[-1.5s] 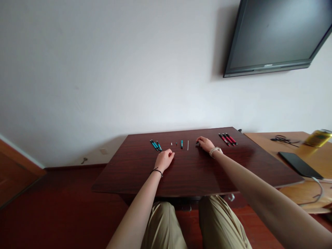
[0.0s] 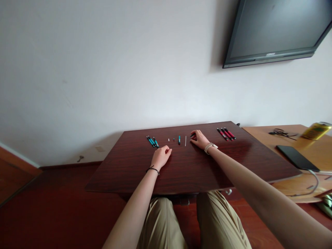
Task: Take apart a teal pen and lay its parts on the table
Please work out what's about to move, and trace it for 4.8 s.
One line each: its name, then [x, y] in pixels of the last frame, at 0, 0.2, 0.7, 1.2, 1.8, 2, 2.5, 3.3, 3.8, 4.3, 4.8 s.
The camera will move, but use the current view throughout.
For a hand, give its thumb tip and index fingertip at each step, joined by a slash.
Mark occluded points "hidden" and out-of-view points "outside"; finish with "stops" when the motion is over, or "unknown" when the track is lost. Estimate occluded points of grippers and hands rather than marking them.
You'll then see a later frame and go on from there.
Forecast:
black pen barrel piece: [192, 137] [193, 137] [192, 137] [194, 136] [194, 132] [188, 135] [184, 137] [183, 137] [183, 138] [176, 137] [178, 134]
left hand: [171, 150]/[170, 154] [171, 150]/[170, 154] [171, 150]/[170, 154] [171, 150]/[169, 154] [175, 142]/[175, 139] [183, 138]/[182, 134] [181, 137]/[181, 137] [181, 137]/[180, 137] [179, 135]/[178, 141] [173, 133]/[171, 142] [175, 133]/[174, 140]
right hand: [192, 140]/[192, 135] [192, 140]/[193, 135] [193, 140]/[191, 135] [192, 138]/[192, 133] [196, 132]/[197, 132] [192, 134]/[191, 134] [189, 136]/[189, 137] [189, 136]/[189, 136] [188, 137]/[188, 138] [191, 134]/[191, 134] [204, 136]/[203, 136]

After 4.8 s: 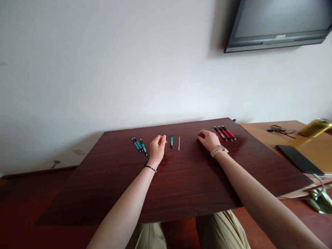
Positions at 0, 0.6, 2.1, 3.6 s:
black pen barrel piece: [169, 136] [171, 137] [179, 142] [192, 141]
left hand: [165, 137]/[165, 144] [166, 137]/[167, 145] [180, 147]/[179, 152] [178, 147]/[177, 152]
right hand: [200, 137]/[199, 136] [197, 135]/[194, 131] [181, 149]/[179, 140] [197, 138]/[193, 132]

